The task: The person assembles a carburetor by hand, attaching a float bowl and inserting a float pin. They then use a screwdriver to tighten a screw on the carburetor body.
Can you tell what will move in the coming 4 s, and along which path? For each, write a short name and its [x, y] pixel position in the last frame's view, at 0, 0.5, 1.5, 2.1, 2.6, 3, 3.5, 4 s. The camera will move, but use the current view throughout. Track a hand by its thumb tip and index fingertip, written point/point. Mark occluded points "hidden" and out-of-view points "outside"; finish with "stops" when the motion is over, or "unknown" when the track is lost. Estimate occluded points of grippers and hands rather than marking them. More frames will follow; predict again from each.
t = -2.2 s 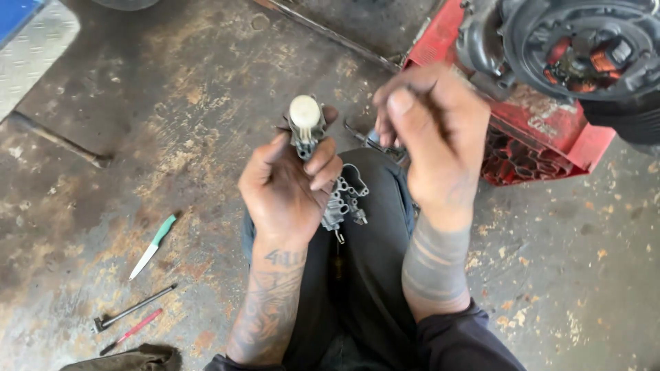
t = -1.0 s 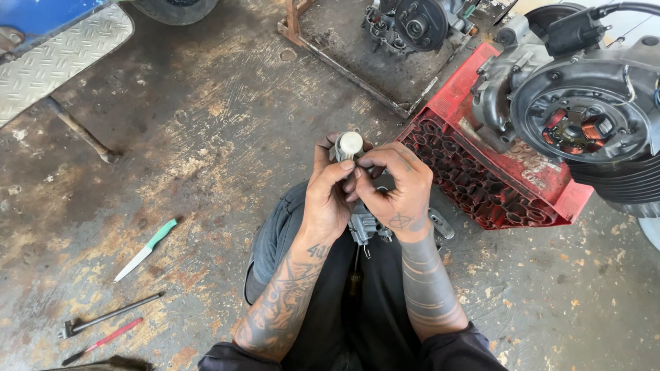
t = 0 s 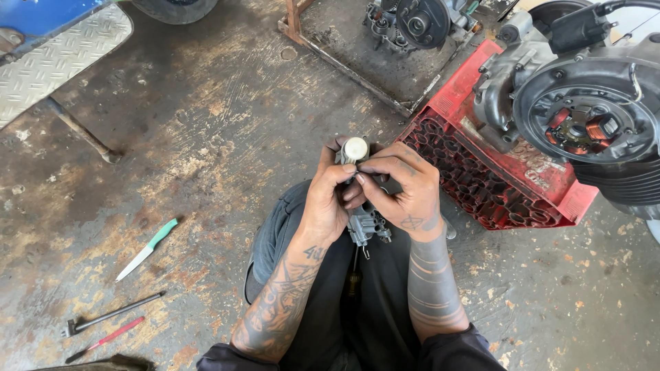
white plastic float: [356, 148] [359, 156] [394, 177] [413, 175] [448, 160] [436, 169] [392, 189] [392, 189]
small metal float chamber cover: [345, 160] [347, 162] [368, 184] [378, 182] [371, 170] [365, 155] [364, 144] [372, 139]
thin metal float pin: hidden hidden [412, 151] [429, 136] [463, 118] hidden hidden hidden
left hand: [351, 168]/[351, 143] [359, 175]/[367, 143] [391, 203]/[376, 146] [406, 202]/[387, 144] [402, 188]/[376, 132] [389, 178]/[366, 121] [382, 170]/[357, 117] [383, 159]/[371, 118]
right hand: [361, 169]/[363, 168] [360, 175]/[365, 178] [417, 153]/[418, 154] [433, 142]/[433, 142] [470, 124]/[465, 125] [452, 155]/[451, 156] [416, 173]/[416, 174] [435, 156]/[433, 151]

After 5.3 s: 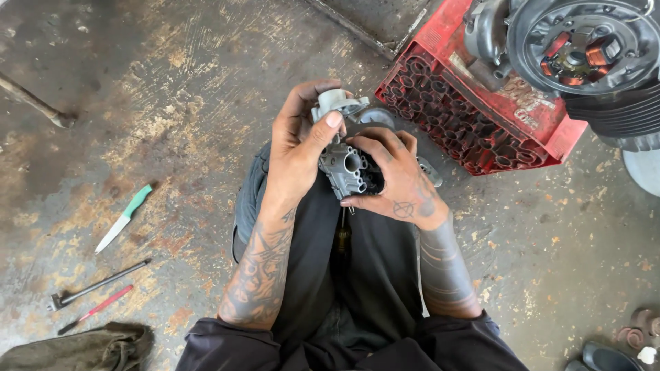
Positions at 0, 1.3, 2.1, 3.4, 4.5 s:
small metal float chamber cover: [337, 105] [368, 116] [384, 130] [362, 115] [267, 43]
grey metal carburetor body: [351, 170] [404, 159] [388, 175] [449, 167] [330, 34]
left hand: [337, 116]/[337, 83] [377, 141]/[372, 104] [378, 144]/[387, 120] [356, 138]/[344, 83] [278, 54]/[282, 48]
right hand: [339, 205]/[351, 140] [379, 176]/[428, 124] [363, 191]/[393, 148] [476, 183]/[454, 147] [323, 67]/[345, 11]

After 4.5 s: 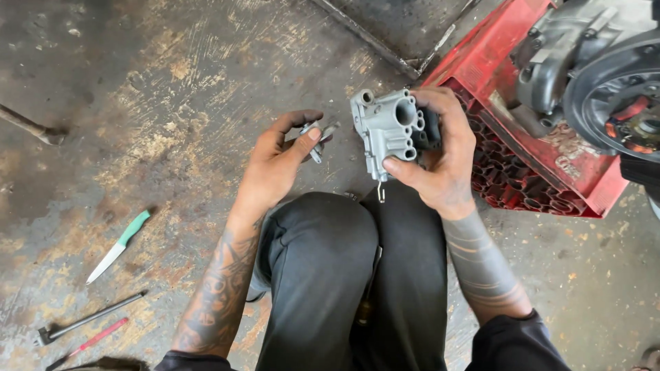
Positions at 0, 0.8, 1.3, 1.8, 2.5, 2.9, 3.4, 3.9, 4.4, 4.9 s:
small metal float chamber cover: [313, 140] [310, 122] stops
grey metal carburetor body: [392, 130] [336, 150] [337, 141] [332, 146] [332, 146] [334, 150] [327, 164] [326, 132] [392, 241] [393, 304]
yellow and black screwdriver: [366, 304] hidden hidden hidden hidden hidden hidden hidden [355, 267] [351, 263]
small metal carburetor jets: hidden [359, 198] [359, 198] [352, 212] [397, 166] hidden hidden hidden hidden hidden
left hand: [316, 131]/[319, 116] [313, 144]/[310, 137] [337, 168]/[339, 151] [347, 226]/[349, 209] [340, 181]/[339, 166] [327, 169]/[335, 139] [324, 181]/[319, 152] [321, 145]/[313, 122] [365, 250]/[357, 203] [377, 300]/[358, 255]
right hand: [380, 170]/[411, 99] [329, 166]/[335, 140] [343, 158]/[347, 140] [350, 222]/[354, 200] [394, 172]/[397, 166] [373, 156]/[376, 149] [407, 164]/[407, 156] [460, 216]/[467, 210] [373, 308]/[386, 294] [356, 313]/[374, 292]

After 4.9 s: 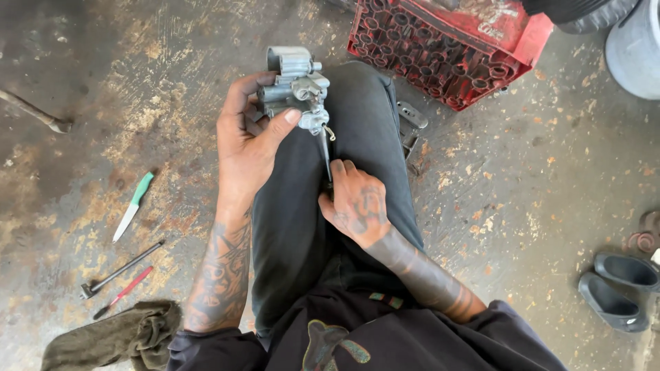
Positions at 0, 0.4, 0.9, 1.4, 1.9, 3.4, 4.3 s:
grey metal carburetor body: [295, 89] [301, 36] outside outside outside outside outside
yellow and black screwdriver: [329, 177] [406, 98] outside outside outside [248, 66] [251, 62]
left hand: [298, 112]/[274, 78] [305, 59]/[280, 12] outside outside outside outside outside
right hand: [326, 197]/[336, 173] [396, 97]/[396, 63] outside outside outside [252, 68]/[222, 38] [254, 69]/[229, 39]

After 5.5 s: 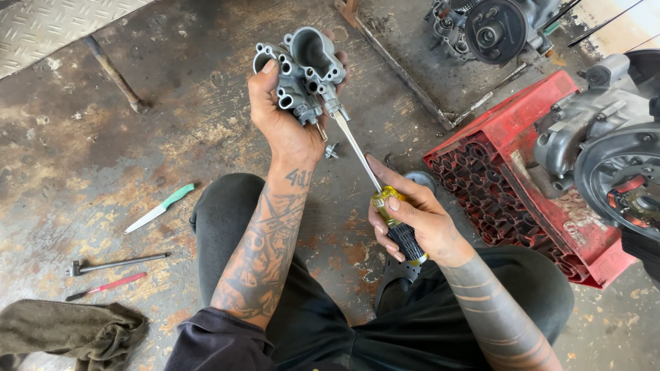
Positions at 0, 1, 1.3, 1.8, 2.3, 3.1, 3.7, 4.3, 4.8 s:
grey metal carburetor body: [301, 72] [303, 72] [305, 73] [300, 70] [312, 77] [325, 83] [328, 82] stops
yellow and black screwdriver: [383, 193] [386, 192] [387, 190] [392, 184] [402, 181] [418, 179] [421, 177] [423, 181] [426, 183]
left hand: [267, 70]/[304, 35] [276, 71]/[295, 47] [290, 76]/[276, 40] [278, 73]/[277, 47] [293, 67]/[288, 58] [312, 77]/[300, 68] [317, 77]/[304, 68] stops
right hand: [386, 203]/[367, 159] [387, 200]/[368, 157] [379, 201]/[370, 154] [387, 198]/[388, 143] [390, 192]/[400, 176] [400, 187]/[424, 170] [413, 189]/[428, 169] [409, 189]/[441, 166] [414, 193]/[443, 166]

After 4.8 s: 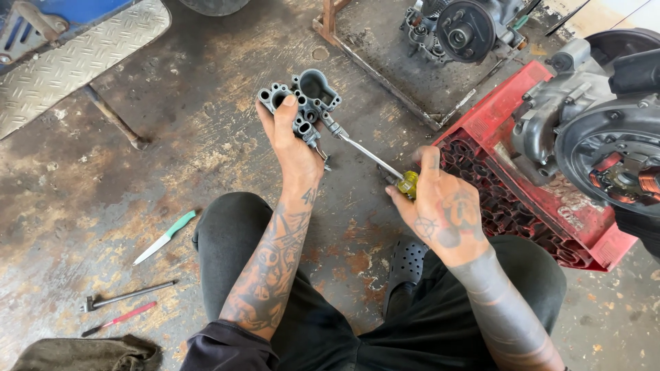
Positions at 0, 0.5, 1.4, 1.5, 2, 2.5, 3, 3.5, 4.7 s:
right hand: [397, 194]/[420, 164] [399, 189]/[422, 163] [397, 193]/[408, 184] [397, 193]/[407, 182] [391, 191]/[411, 174] stops

